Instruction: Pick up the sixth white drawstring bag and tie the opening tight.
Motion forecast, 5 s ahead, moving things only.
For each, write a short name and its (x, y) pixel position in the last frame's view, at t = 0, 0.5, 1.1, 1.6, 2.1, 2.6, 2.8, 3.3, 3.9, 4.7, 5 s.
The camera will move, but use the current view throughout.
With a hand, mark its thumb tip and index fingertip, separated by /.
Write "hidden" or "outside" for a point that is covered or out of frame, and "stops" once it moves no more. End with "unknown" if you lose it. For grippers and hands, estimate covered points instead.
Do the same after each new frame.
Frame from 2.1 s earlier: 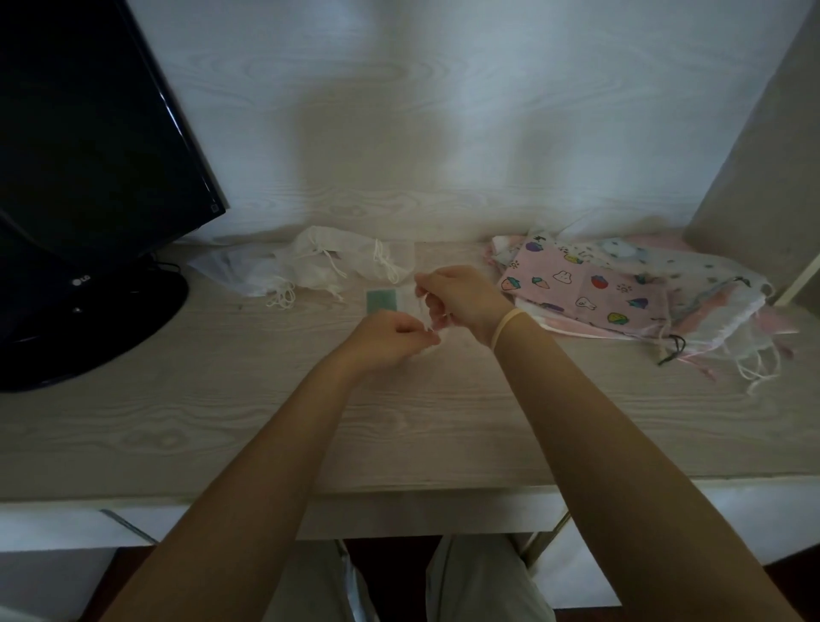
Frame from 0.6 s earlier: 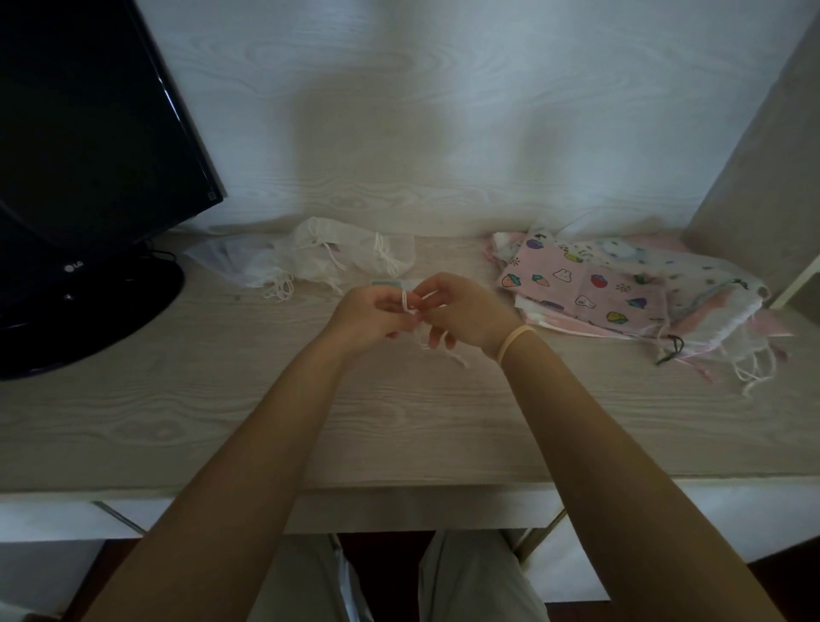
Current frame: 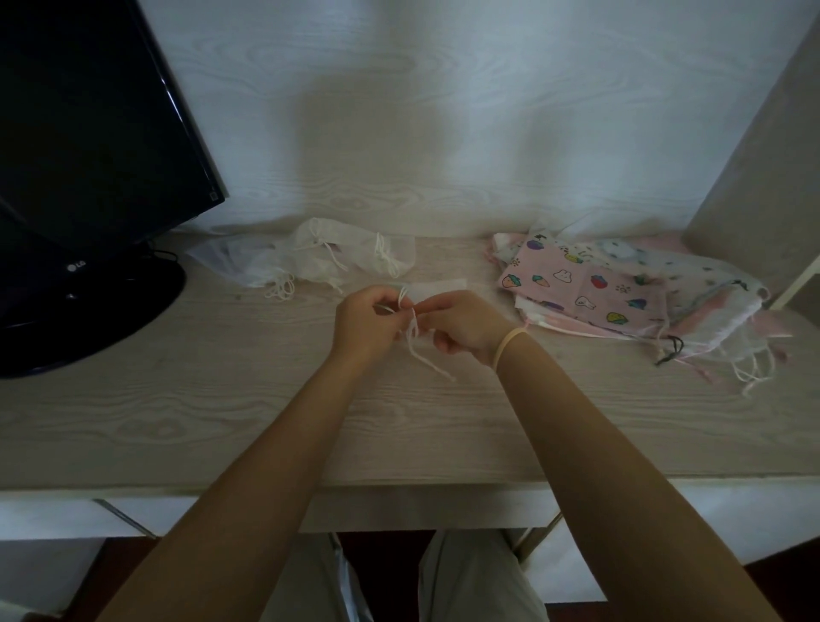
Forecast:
white translucent drawstring bag with green label: (423, 292) (421, 297) (423, 303) (419, 299) (440, 289) (441, 290) (434, 288) (428, 293) (418, 307) (424, 301) (422, 291)
left hand: (410, 315)/(410, 306) (410, 322)/(403, 320) (390, 322)/(386, 323) (355, 305)/(348, 297) (428, 329)/(411, 315) (414, 309)/(420, 322) (430, 307)/(437, 310) (431, 308)/(434, 306) (419, 312)/(426, 321) (402, 319)/(412, 327) (416, 319)/(418, 310)
right hand: (421, 325)/(411, 321) (431, 315)/(430, 323) (445, 293)/(470, 301) (427, 342)/(439, 319) (430, 326)/(439, 321) (428, 330)/(437, 324) (437, 334)/(431, 326) (442, 320)/(442, 325) (438, 298)/(421, 285) (434, 329)/(431, 323) (417, 339)/(425, 319)

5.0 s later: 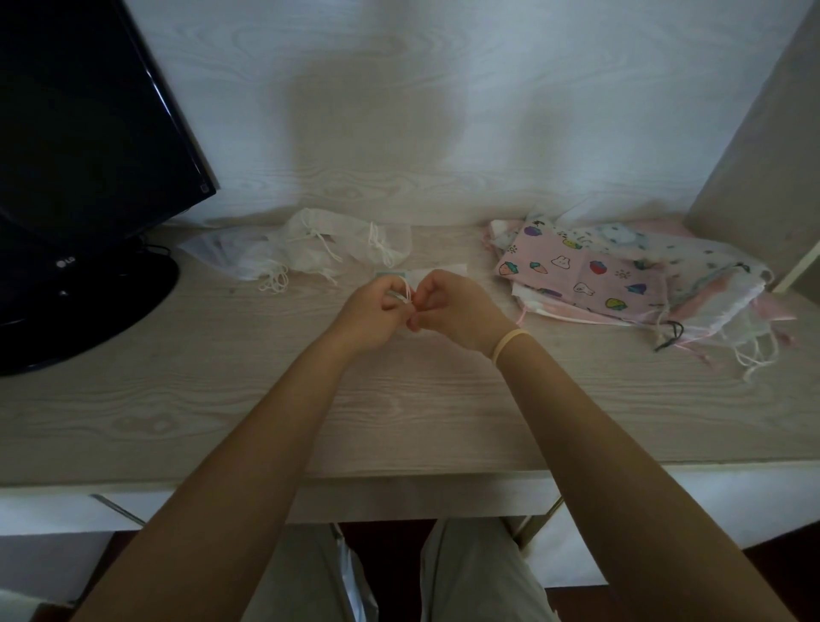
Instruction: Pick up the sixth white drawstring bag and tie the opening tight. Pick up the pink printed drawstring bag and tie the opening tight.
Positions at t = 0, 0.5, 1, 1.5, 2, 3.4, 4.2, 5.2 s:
white translucent drawstring bag with green label: (415, 280) (413, 284) (408, 284) (413, 284) (442, 347) (435, 333) (388, 204) (323, 244)
pink printed drawstring bag: (582, 274) (582, 274) (582, 274) (582, 274) (582, 274) (582, 274) (582, 274) (560, 264)
left hand: (410, 308)/(411, 299) (411, 309)/(409, 307) (416, 318)/(410, 316) (416, 313)/(411, 321) (415, 311)/(402, 297) (392, 345)/(385, 349) (352, 225)/(352, 231) (441, 257)/(440, 230)
right hand: (411, 329)/(418, 309) (417, 311)/(419, 304) (416, 308)/(414, 303) (432, 309)/(419, 302) (418, 308)/(417, 315) (430, 294)/(440, 293) (449, 222)/(450, 205) (479, 255)/(504, 226)

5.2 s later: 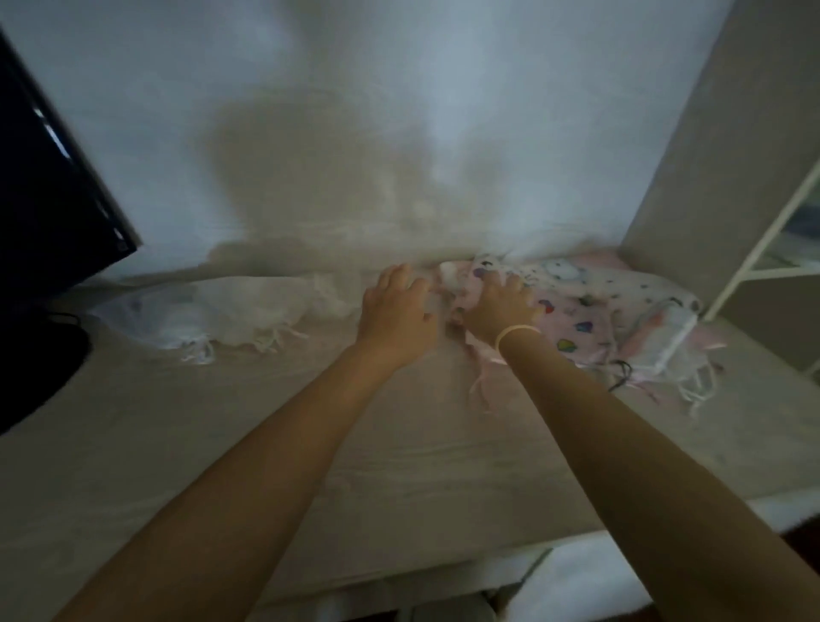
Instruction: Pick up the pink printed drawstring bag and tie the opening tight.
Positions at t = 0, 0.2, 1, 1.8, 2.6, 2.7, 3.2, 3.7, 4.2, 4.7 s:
pink printed drawstring bag: (551, 321) (542, 315) (502, 310) (427, 344) (432, 375) (433, 379) (448, 374) (444, 371) stops
white printed drawstring bag: hidden hidden (578, 294) (506, 330) stops
stack of pink and white drawstring bags: (634, 312) (652, 306) (648, 335) (609, 332) stops
left hand: (428, 314)/(426, 284) (531, 353)/(525, 319) (475, 355)/(466, 334) (374, 343)/(387, 341) (371, 413)/(368, 434) (372, 417)/(365, 441) (338, 376)/(328, 395) (358, 305)/(364, 329) (380, 338)/(377, 362) (386, 337)/(387, 362)
right hand: (466, 308)/(490, 277) (561, 337)/(617, 309) (534, 345)/(538, 338) (402, 376)/(446, 335) (495, 405)/(488, 393) (511, 412)/(500, 378) (526, 367)/(527, 377) (484, 333)/(485, 336) (473, 338)/(489, 357) (474, 342)/(489, 360)

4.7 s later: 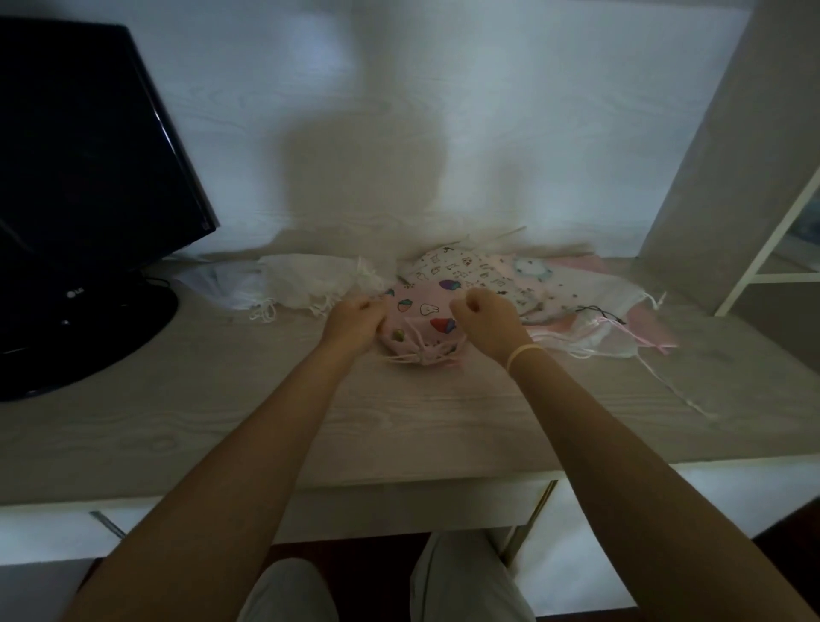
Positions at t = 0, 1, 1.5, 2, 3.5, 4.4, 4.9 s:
left hand: (384, 299)/(384, 319) (402, 297)/(415, 307) (398, 292)/(411, 300) (385, 293)/(395, 310) (399, 327)/(400, 344) (384, 333)/(380, 346) (383, 333)/(372, 368)
right hand: (457, 303)/(468, 316) (435, 302)/(428, 301) (396, 339)/(403, 343) (412, 330)/(419, 342) (443, 309)/(446, 313) (426, 323)/(433, 337) (416, 334)/(433, 352)

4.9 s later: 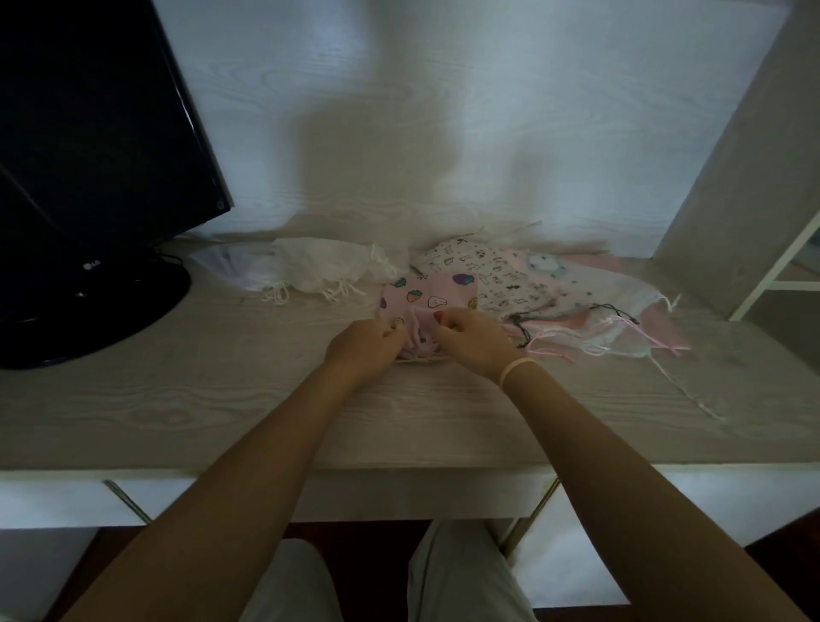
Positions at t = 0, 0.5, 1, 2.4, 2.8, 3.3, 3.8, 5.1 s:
left hand: (401, 321)/(388, 355) (414, 362)/(411, 358) (428, 338)/(427, 347) (432, 314)/(428, 336) (429, 314)/(430, 339) (424, 320)/(419, 325) (420, 314)/(415, 333) (426, 332)/(425, 320)
right hand: (434, 324)/(450, 342) (444, 352)/(448, 346) (452, 339)/(452, 338) (446, 309)/(435, 292) (437, 318)/(432, 321) (426, 332)/(431, 321) (432, 322)/(428, 318) (426, 326)/(424, 328)

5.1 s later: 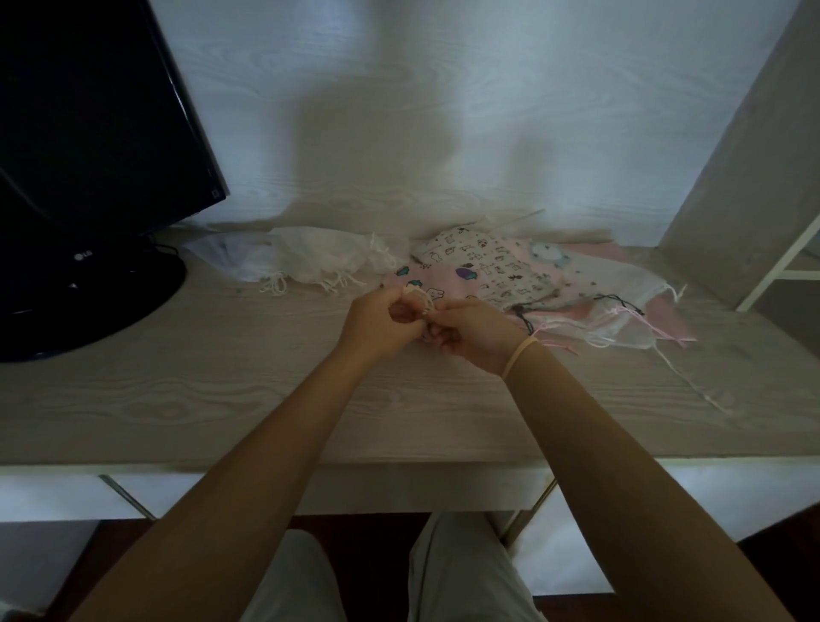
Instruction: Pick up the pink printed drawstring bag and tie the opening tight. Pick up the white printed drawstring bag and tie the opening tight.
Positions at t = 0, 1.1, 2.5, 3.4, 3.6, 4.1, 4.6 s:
pink printed drawstring bag: (430, 285) (431, 288) (385, 255) (323, 249) stops
white printed drawstring bag: (488, 262) (488, 262) (488, 262) (477, 249) (465, 243) (446, 264) (451, 260)
left hand: (424, 325)/(423, 312) (412, 333)/(407, 338) (363, 259)/(366, 273) (432, 298)/(437, 304) (426, 269)/(444, 292) (383, 299)/(371, 287) (397, 307)/(400, 301)
right hand: (424, 318)/(422, 321) (434, 308)/(431, 303) (383, 224)/(383, 203) (495, 281)/(514, 296) (461, 249)/(469, 266) (452, 316)/(496, 288) (494, 304)/(491, 319)

